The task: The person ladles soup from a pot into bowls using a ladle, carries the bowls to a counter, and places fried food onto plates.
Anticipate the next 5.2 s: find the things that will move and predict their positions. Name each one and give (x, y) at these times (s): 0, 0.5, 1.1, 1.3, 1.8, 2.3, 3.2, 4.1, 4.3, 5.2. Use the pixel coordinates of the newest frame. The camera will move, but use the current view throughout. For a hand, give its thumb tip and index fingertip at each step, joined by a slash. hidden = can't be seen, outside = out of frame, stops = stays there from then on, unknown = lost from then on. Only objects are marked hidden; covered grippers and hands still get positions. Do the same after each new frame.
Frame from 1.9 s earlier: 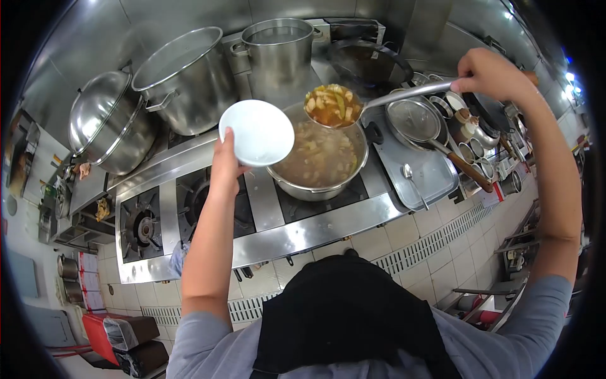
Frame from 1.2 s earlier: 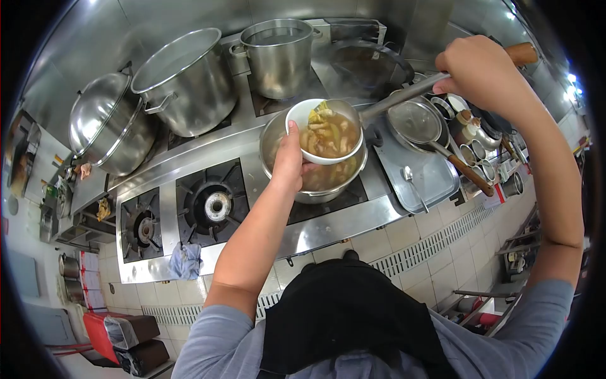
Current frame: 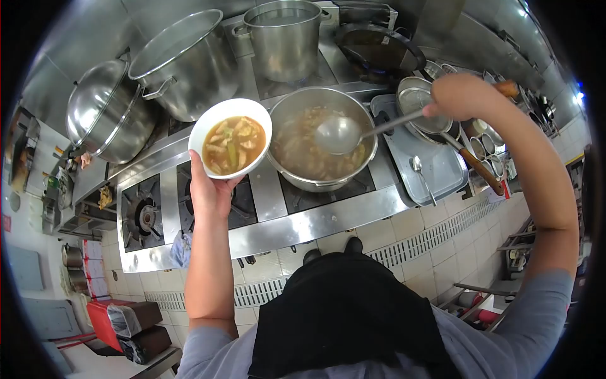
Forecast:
white soup bowl: (231, 138) (230, 155) (235, 157) (236, 158) (239, 166) (233, 175) (226, 173) (231, 172) (248, 160) (324, 107)
steel ladle with wooden handle: (393, 123) (381, 133) (371, 123) (373, 121) (379, 93) (374, 107) (359, 121) (375, 116) (385, 89) (431, 40)
left hand: (192, 151)/(214, 141) (191, 169)/(212, 156) unknown
right hand: (429, 112)/(452, 106) (413, 127)/(440, 135) (403, 128)/(423, 128) (410, 124)/(428, 122) (408, 80)/(417, 65) (390, 101)/(397, 83) (388, 116)/(404, 102) (420, 106)/(437, 102) (442, 78)/(464, 79) (497, 35)/(520, 50)

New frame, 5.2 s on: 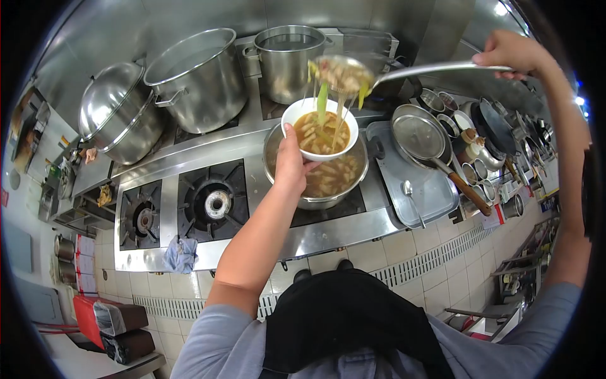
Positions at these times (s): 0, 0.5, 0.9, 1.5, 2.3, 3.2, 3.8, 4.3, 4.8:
white soup bowl: (320, 130) (330, 128) (308, 139) (234, 171) (221, 197) (241, 191) (251, 182) (272, 165) (290, 161)
steel ladle with wooden handle: (417, 70) (405, 92) (408, 69) (394, 114) (371, 141) (385, 141) (392, 67) (380, 83) (370, 99)
left hand: (286, 125)/(303, 130) (298, 118)/(313, 125) (268, 135)/(291, 139) (193, 178)/(216, 168) (183, 205)/(204, 194) (202, 196)/(225, 190) (214, 186)/(235, 181) (234, 166)/(255, 163) (250, 159)/(273, 158)
right hand: (477, 60)/(501, 72) (445, 93)/(470, 88) (468, 88)/(490, 81) (417, 120)/(430, 116) (391, 143)/(403, 138) (429, 140)/(446, 138) (474, 64)/(492, 69) (455, 72)/(476, 69) (432, 107)/(454, 97)

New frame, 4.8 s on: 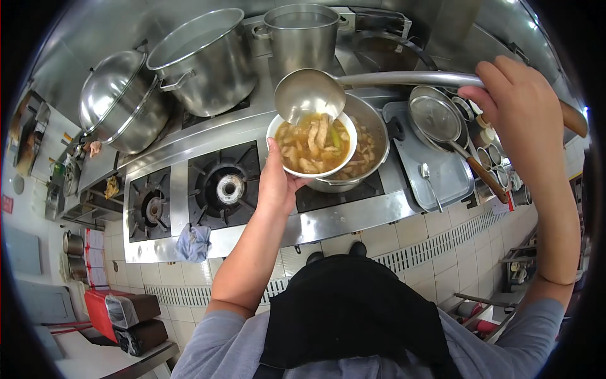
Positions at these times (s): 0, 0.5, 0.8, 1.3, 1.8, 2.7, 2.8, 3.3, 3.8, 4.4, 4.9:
white soup bowl: (312, 142) (301, 151) (333, 172) (447, 258) (503, 291) (506, 285) (504, 286) (493, 298) (490, 310) (488, 315) (488, 318)
steel ladle with wooden handle: (407, 78) (402, 108) (392, 144) (411, 157) (411, 157) hidden hidden hidden hidden hidden hidden
left hand: (270, 140)/(292, 139) (253, 150)/(277, 145) (277, 159)/(305, 155) (437, 225)/(438, 227) (504, 264)/(498, 271) (510, 274)/(504, 277) (508, 277)/(502, 280) (499, 290)/(492, 293) (496, 303)/(490, 306) stops
right hand: (471, 91)/(492, 83) (435, 124)/(435, 118) (406, 158)/(407, 152) (473, 285)/(479, 281) (421, 345)/(419, 346) (495, 314)/(490, 327) (497, 318)/(493, 330) (494, 328)/(493, 334) (490, 331)/(490, 338) (492, 329)/(493, 336) (485, 320)/(488, 330)

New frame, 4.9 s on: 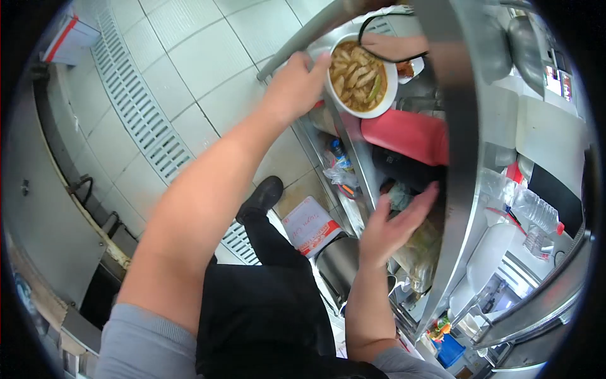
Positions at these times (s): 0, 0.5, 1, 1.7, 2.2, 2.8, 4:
jar with gold lid: hidden hidden hidden outside (449, 14) (456, 37) (463, 49)
square white dish of fried food: (409, 69) (409, 69) (409, 69) (409, 69) (409, 69) (409, 69) (411, 26)
left hand: (325, 57)/(303, 62) (175, 75)/(185, 98) outside (456, 28)/(440, 17) (458, 43)/(446, 32) (467, 59)/(453, 52) (403, 12)/(393, 16)
right hand: (384, 198)/(429, 189) (434, 336)/(468, 311) unknown

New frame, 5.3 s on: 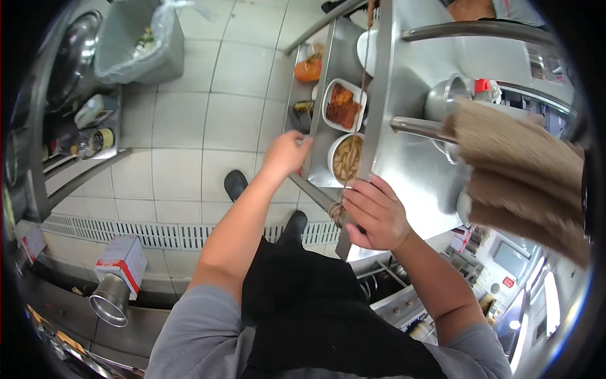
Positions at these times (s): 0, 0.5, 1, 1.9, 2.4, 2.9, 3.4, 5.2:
white bowl of vegetable soup: hidden (471, 199) (471, 199) (469, 206) (451, 257) outside hidden hidden
white bowl of vegetable soup: hidden (482, 202) (482, 202) (481, 199) (473, 210) (374, 280) hidden hidden
left hand: (311, 140)/(302, 141) (370, 231)/(358, 224) (472, 209)/(467, 199) (464, 217)/(461, 201) (431, 285)/(424, 265) outside unknown
right hand: (351, 223)/(349, 204) (398, 282)/(405, 269) (482, 226)/(479, 221) (483, 218)/(482, 210) (481, 227)/(478, 218) (413, 298)/(404, 281) unknown

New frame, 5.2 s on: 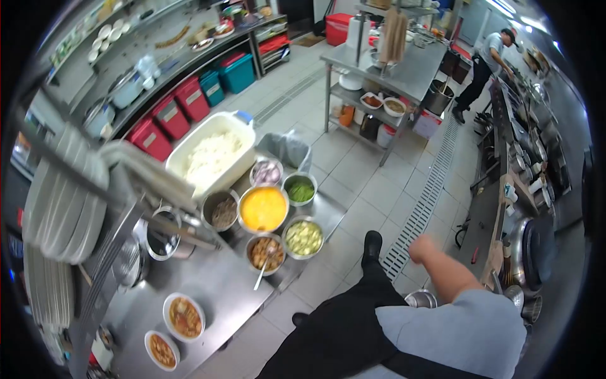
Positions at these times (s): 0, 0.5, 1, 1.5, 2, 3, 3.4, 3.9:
round white plate: (351, 79) (351, 79) (351, 79) (346, 74) (342, 70) (344, 69) (330, 61) (311, 52)
left hand: (236, 343)/(238, 340) (352, 222)/(349, 226) (392, 44)/(383, 41) (324, 53)/(328, 55) (343, 70)/(342, 71) (346, 68)/(344, 71) (346, 70)/(349, 73) (299, 59)/(293, 63)
right hand: (414, 257)/(414, 252) (426, 197)/(426, 198) (402, 32)/(407, 34) (400, 37)/(408, 41) (399, 37)/(405, 45) (400, 37)/(410, 44) (403, 39)/(413, 46) (410, 49)/(415, 54)

